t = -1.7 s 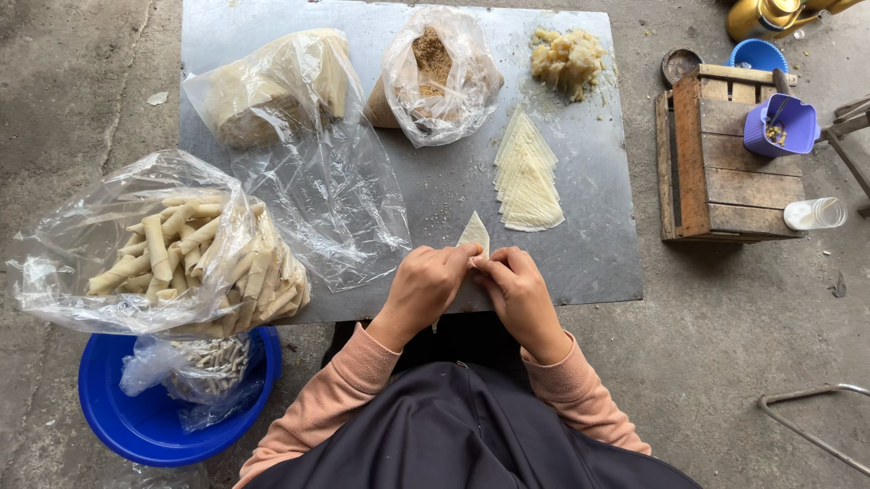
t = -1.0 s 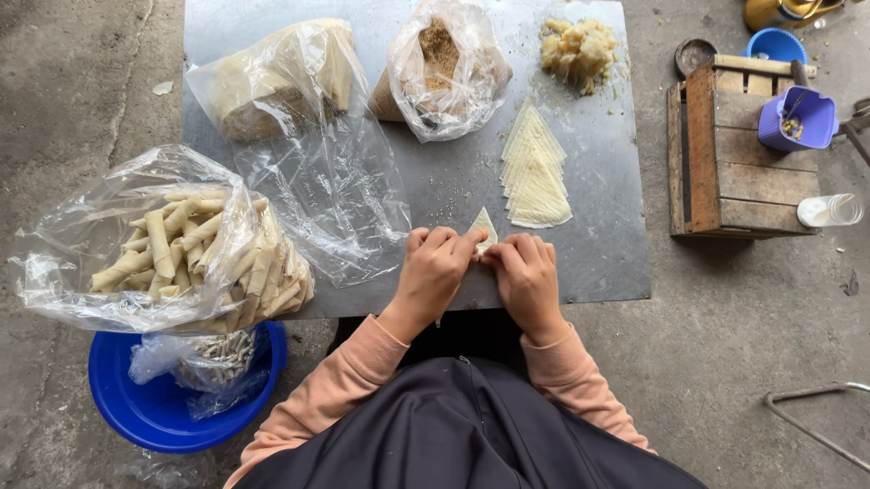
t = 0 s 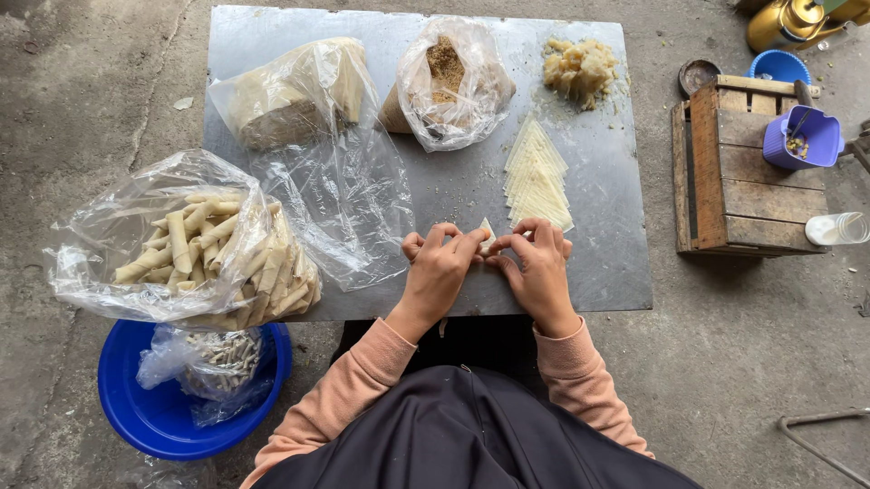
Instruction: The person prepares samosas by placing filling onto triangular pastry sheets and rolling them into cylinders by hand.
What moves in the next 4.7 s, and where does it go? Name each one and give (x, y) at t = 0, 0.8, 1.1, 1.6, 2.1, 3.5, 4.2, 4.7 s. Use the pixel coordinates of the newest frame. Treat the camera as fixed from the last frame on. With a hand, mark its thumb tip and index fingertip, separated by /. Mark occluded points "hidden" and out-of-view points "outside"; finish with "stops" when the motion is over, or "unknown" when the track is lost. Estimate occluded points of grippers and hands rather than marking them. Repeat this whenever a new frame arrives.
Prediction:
triangular pastry sheet: hidden hidden hidden hidden (533, 201) (469, 245) stops
small clear plastic spoon: hidden hidden hidden hidden hidden hidden (464, 73) (500, 89)
left hand: (475, 251)/(484, 232) (479, 245)/(481, 230) (479, 228)/(463, 195) (488, 241)/(490, 212) (198, 223)/(141, 207) (435, 257)/(442, 225) (449, 263)/(436, 218) (450, 260)/(443, 219)
right hand: (493, 261)/(496, 250) (492, 244)/(495, 238) (483, 224)/(499, 218) (516, 243)/(531, 226) (521, 214)/(524, 215) (433, 60)/(445, 58) (485, 56)/(475, 57) (535, 66)/(522, 63)

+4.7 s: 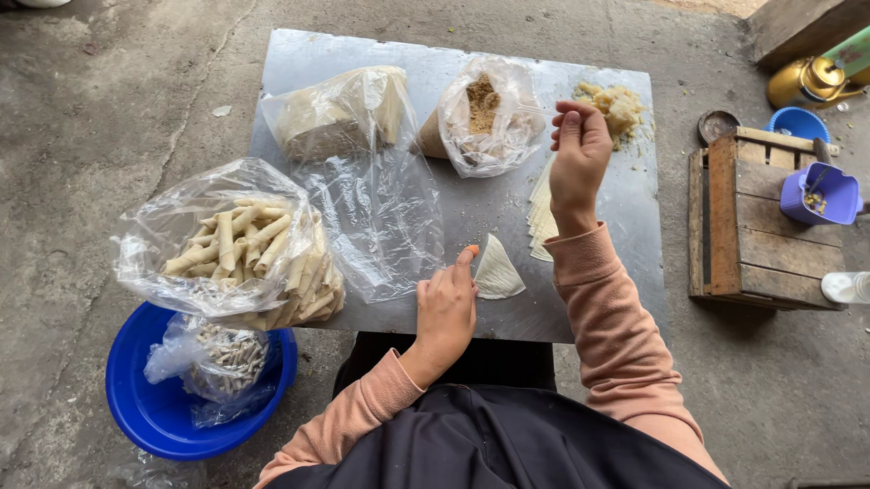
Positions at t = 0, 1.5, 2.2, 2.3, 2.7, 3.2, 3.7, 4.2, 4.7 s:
small clear plastic spoon: (534, 130) (520, 281) (542, 257) (542, 214) hidden hidden hidden hidden hidden
left hand: (475, 287)/(472, 247) (470, 289)/(460, 251) (475, 290)/(462, 251) (474, 285)/(462, 251) (480, 285)/(474, 247) (485, 284)/(483, 245) (487, 286)/(485, 247) (483, 287)/(486, 248) (484, 291)/(494, 269)
right hand: (570, 112)/(558, 108) (558, 283)/(547, 279) (595, 264)/(585, 254) (604, 225)/(592, 213) (508, 174)/(545, 135) (519, 297)/(523, 286) (508, 293)/(514, 285) (496, 297)/(496, 286) (490, 307)/(492, 288)

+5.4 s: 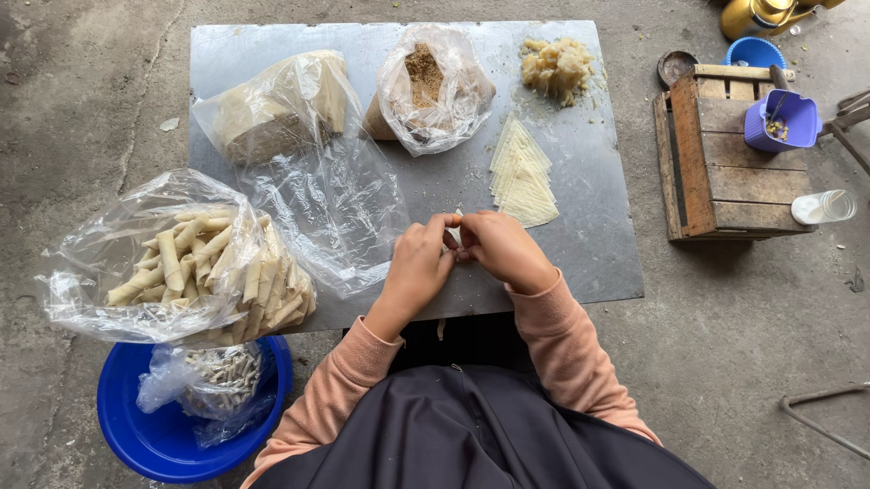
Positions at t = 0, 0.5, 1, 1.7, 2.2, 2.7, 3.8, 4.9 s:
left hand: (453, 251)/(457, 220) (463, 248)/(456, 229) (453, 243)/(460, 224) (458, 235)/(451, 222) (459, 238)/(457, 220) (453, 207)/(446, 182) (182, 251)/(125, 240) (447, 260)/(437, 226)
right hand: (464, 252)/(471, 244) (470, 247)/(476, 247) (468, 248)/(470, 242) (468, 233)/(474, 229) (468, 236)/(469, 231) (472, 183)/(484, 182) (459, 251)/(461, 247) (452, 77)/(450, 78)

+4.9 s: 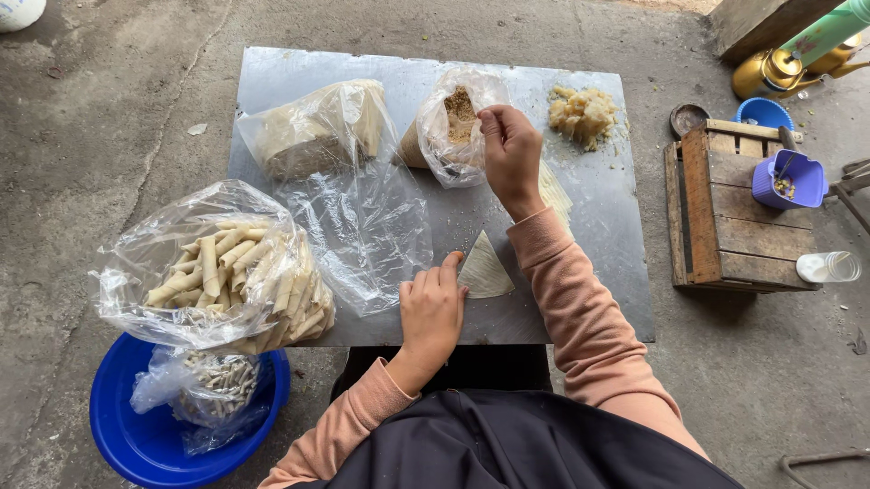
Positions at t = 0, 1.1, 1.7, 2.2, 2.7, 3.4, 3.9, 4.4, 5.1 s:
small clear plastic spoon: (470, 121) (511, 267) (526, 271) hidden hidden hidden hidden hidden hidden
left hand: (466, 287)/(459, 253) (458, 282)/(447, 248) (462, 279)/(452, 247) (472, 281)/(463, 248) (474, 285)/(468, 249) (476, 289)/(474, 251) (467, 286)/(479, 269) (468, 282)/(478, 262) (471, 276)/(474, 257)
right hand: (485, 113)/(482, 114) (548, 260)/(535, 258) (566, 277)/(556, 268) (505, 152)/(520, 124) (502, 298)/(510, 288) (486, 301)/(482, 285) (488, 294)/(481, 285) (488, 289)/(489, 278) (486, 279)/(490, 270)

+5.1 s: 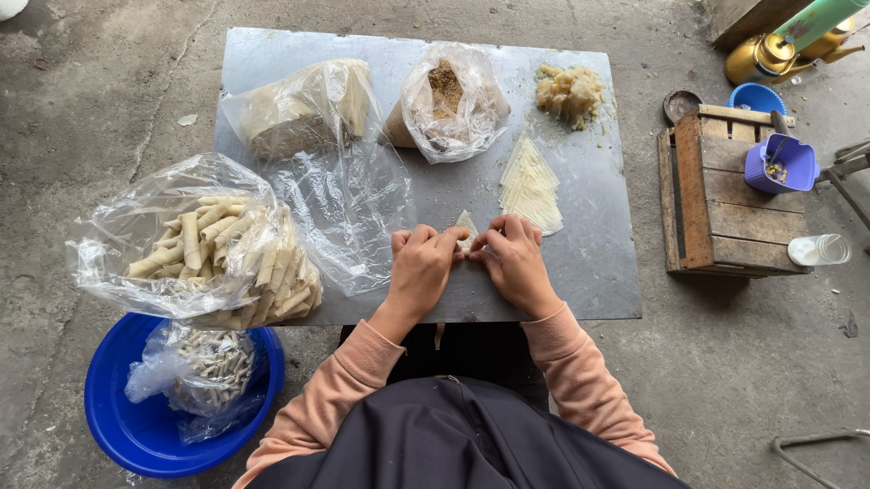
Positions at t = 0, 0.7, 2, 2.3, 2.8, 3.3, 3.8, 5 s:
triangular pastry sheet: hidden hidden hidden (558, 209) (470, 256) stops
small clear plastic spoon: hidden hidden hidden hidden hidden (453, 93) (463, 98) (500, 271)
left hand: (459, 253)/(462, 234) (461, 253)/(461, 234) (478, 233)/(476, 209) (244, 199)/(212, 180) (278, 281)/(188, 237) (453, 260)/(443, 223) (453, 251)/(454, 223) (450, 269)/(440, 238)
right hand: (475, 256)/(478, 247) (476, 254)/(478, 246) (520, 239)/(526, 231) (555, 216)/(556, 216) (462, 219)/(473, 196) (464, 91)/(466, 83) (484, 95)/(475, 93) (534, 274)/(527, 275)

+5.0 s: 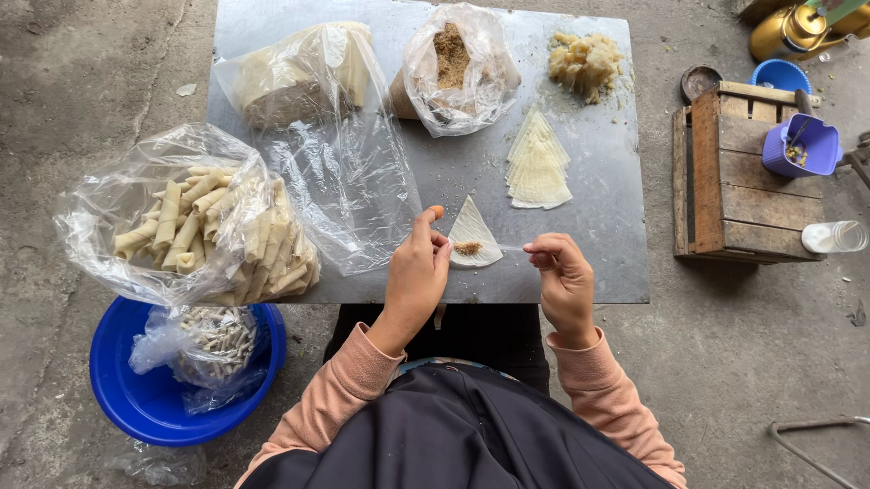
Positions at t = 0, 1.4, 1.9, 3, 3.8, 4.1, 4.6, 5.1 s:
triangular pastry sheet: (472, 238) (476, 237) (477, 238) (470, 226) (474, 222) (468, 219) stops
left hand: (448, 244)/(438, 211) (468, 248)/(463, 211) (471, 252)/(468, 214) (458, 246)/(465, 216) (468, 241)/(472, 218) (462, 231)/(463, 203) (462, 227)/(462, 201) (463, 223)/(466, 199)
right hand: (536, 251)/(529, 251) (495, 253)/(501, 244) (494, 255)/(500, 249) (473, 259)/(470, 243) (481, 246)/(479, 240) (473, 238)/(477, 230) (475, 228)/(480, 221) (478, 226)/(478, 218)

